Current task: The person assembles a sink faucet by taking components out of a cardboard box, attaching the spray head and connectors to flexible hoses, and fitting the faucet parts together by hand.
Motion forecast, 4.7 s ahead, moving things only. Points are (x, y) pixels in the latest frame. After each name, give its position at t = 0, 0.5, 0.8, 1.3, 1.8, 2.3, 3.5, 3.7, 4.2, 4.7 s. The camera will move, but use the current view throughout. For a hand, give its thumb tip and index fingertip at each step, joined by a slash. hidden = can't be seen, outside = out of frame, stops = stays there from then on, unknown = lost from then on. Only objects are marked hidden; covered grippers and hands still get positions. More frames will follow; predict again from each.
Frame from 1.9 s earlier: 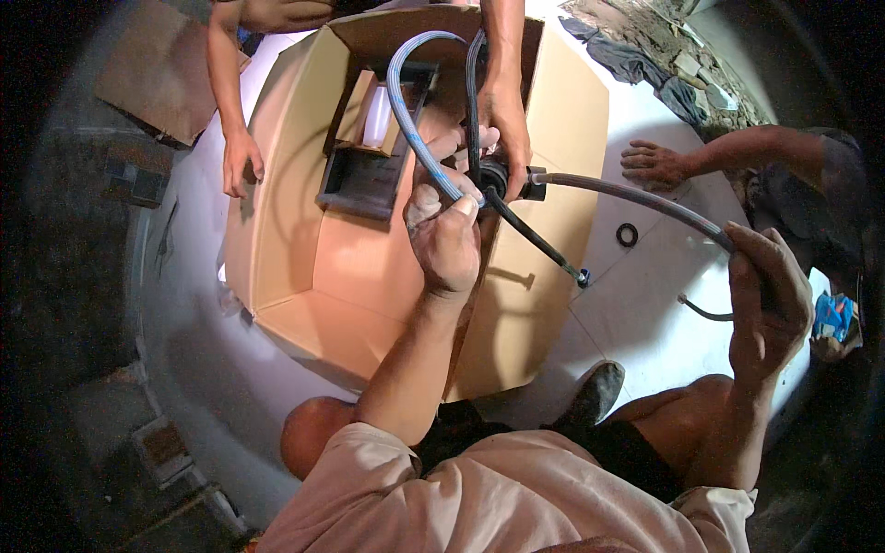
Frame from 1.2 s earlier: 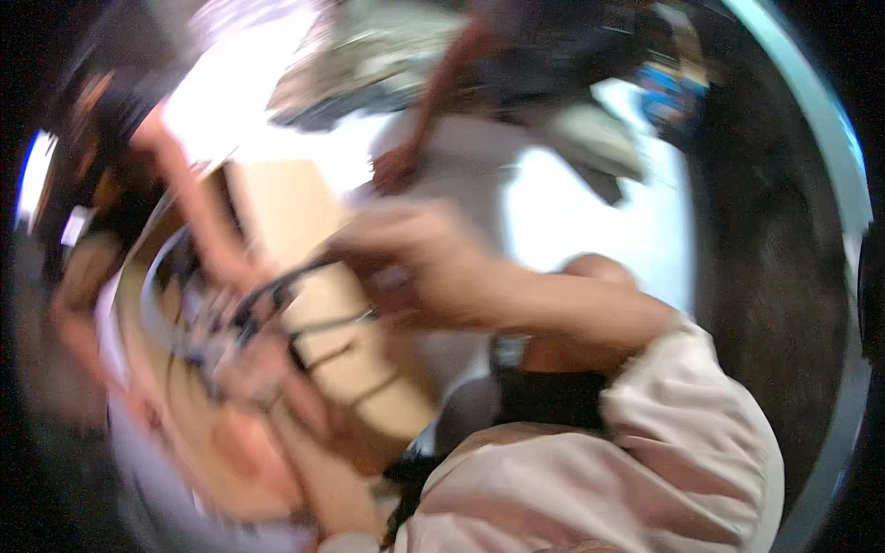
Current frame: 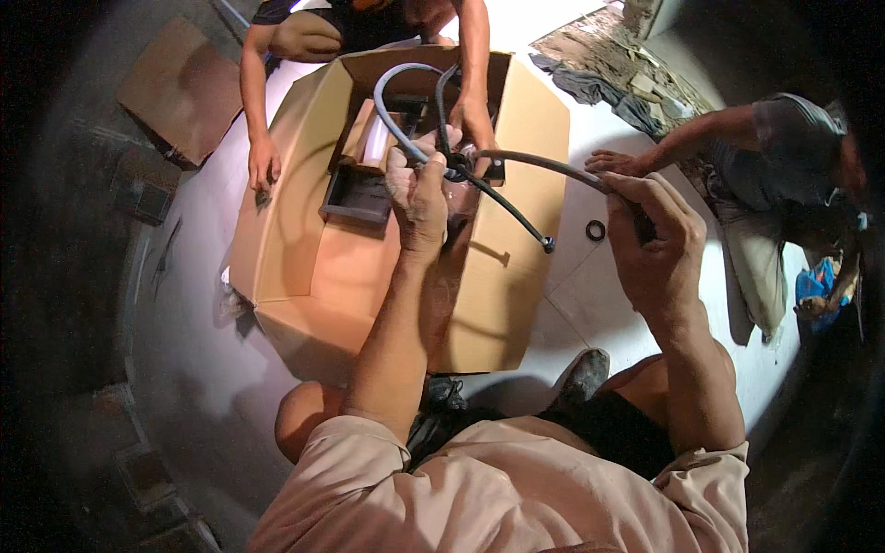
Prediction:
black gooseneck faucet with attached hoses: (462, 165) (475, 162) (479, 163) (481, 163) (476, 165) (476, 164) (475, 165) (434, 157) (442, 156) (470, 168)
gray braided supply hose: (636, 210) (641, 198) (627, 197) (599, 202) (574, 178) (566, 184) (546, 133) (553, 142) (572, 168) (591, 196)
left hand: (439, 157)/(417, 124) (479, 173)/(460, 129) (479, 171)/(464, 136) (483, 165)/(453, 124) (477, 169)/(462, 133) (475, 167)/(464, 134) (463, 165)/(456, 111) (485, 153)/(465, 94) (480, 141)/(473, 107) (460, 148)/(441, 107)
right hand: (618, 200)/(613, 184) (624, 194)/(615, 177) (608, 192)/(596, 171) (580, 189)/(571, 172) (549, 175)/(541, 162) (537, 182)/(526, 169) (488, 145)/(492, 138) (481, 156)/(490, 154) (486, 186)/(479, 173) (559, 190)/(540, 165)

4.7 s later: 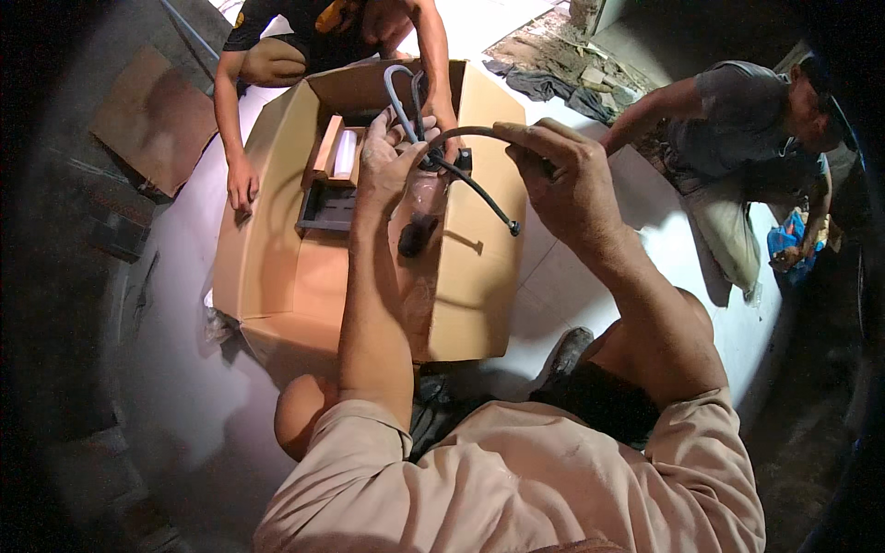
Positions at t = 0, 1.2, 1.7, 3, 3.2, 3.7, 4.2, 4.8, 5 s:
black gooseneck faucet with attached hoses: (436, 158) (415, 137) (409, 138) (393, 144) (392, 150) (385, 154) (357, 164) (364, 154) (390, 146)
gray braided supply hose: (546, 155) (679, 123) (689, 123) (654, 116) (626, 124) (590, 144) (543, 201) (513, 235) (513, 235)
left hand: (425, 139)/(405, 106) (422, 119)/(411, 123) (372, 91)/(367, 95) (347, 93)/(344, 96) (343, 106)/(346, 118) (329, 116)/(343, 129) (262, 162)/(271, 174) (272, 194)/(291, 182) (301, 194)/(316, 167)
right hand: (517, 154)/(498, 134) (637, 104)/(626, 75) (646, 110)/(638, 84) (629, 112)/(620, 93) (616, 119)/(603, 91) (592, 142)/(582, 114) (542, 175)/(537, 164) (457, 156)/(472, 137) (442, 98)/(441, 95)

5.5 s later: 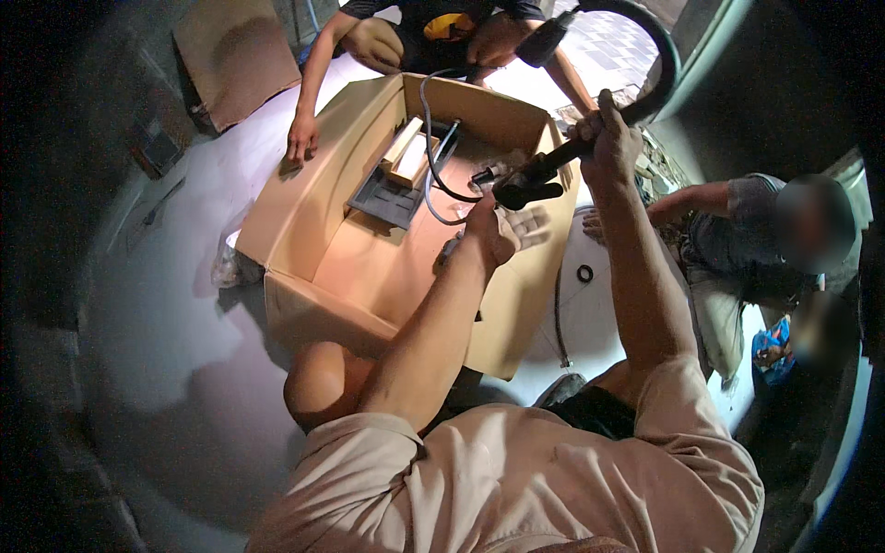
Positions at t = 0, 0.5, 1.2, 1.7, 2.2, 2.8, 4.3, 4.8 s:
black gooseneck faucet with attached hoses: (553, 160) (546, 142) (543, 79) (521, 27) (529, 100) (516, 131) (502, 158) (484, 74)
left hand: (480, 183)/(521, 194) (496, 191)/(492, 167) (510, 165)/(511, 162) (491, 123)/(489, 117) (360, 57)/(353, 53) (362, 60)/(355, 53) (301, 21)/(321, 48) outside/(276, 6)
right hand: (604, 95)/(606, 115) (579, 64)/(584, 82) outside/(568, 7) outside (537, 21)/(515, 13) (509, 82)/(494, 67) (480, 98)/(455, 86) (549, 184)/(537, 192)

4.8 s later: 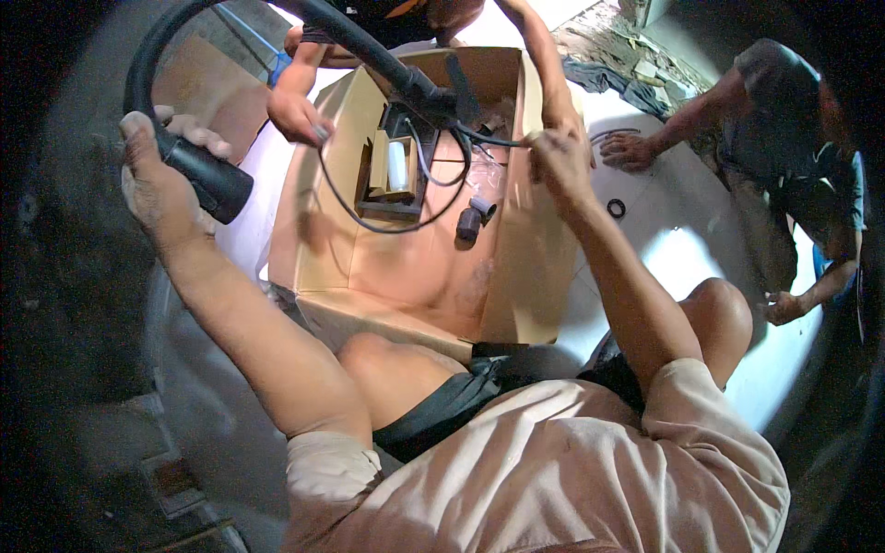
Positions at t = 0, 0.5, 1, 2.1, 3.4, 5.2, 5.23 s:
black gooseneck faucet with attached hoses: (380, 62) (347, 33) (262, 57) (253, 48) (231, 68) (201, 83) (201, 86)
gray braided supply hose: (597, 141) (597, 141) (552, 242) (620, 99) (573, 126) (468, 12) (466, 10)
left hand: (126, 123)/(161, 122) (80, 132)/(116, 123) (73, 240)/(91, 209) (96, 222)/(126, 196) (106, 216)/(129, 202) (236, 150)/(253, 132) (237, 152)/(253, 132)
right hand: (523, 131)/(515, 143) (454, 217)/(452, 221) (565, 244)/(582, 244) (616, 99)/(604, 88) (574, 136)/(563, 140) (451, 20)/(455, 21) (448, 20)/(451, 22)

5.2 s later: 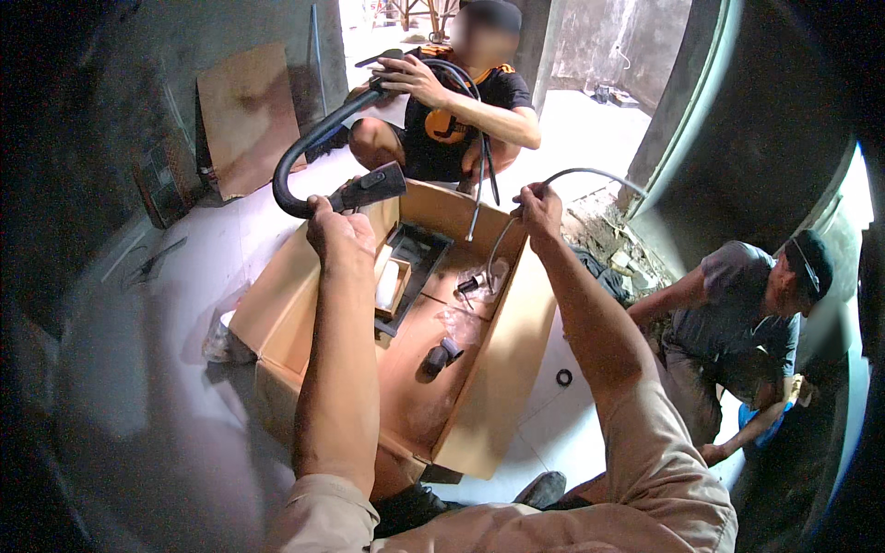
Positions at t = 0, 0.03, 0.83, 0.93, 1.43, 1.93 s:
black gooseneck faucet with attached hoses: (339, 116) (336, 118) (363, 183) (363, 182) (410, 208) (410, 208)
gray braided supply hose: (539, 188) (539, 186) (533, 178) (541, 177) (545, 190) (482, 184)
left hand: (310, 195)/(330, 189) (310, 197)/(330, 189) (354, 222)/(386, 210) (359, 238)/(387, 228) (394, 280)/(416, 278) (326, 250)/(332, 255)
right hand: (522, 187)/(523, 189) (521, 187)/(521, 188) (534, 169)/(526, 173) (531, 180)/(523, 182) (525, 216)/(529, 219) (530, 208)/(529, 201)

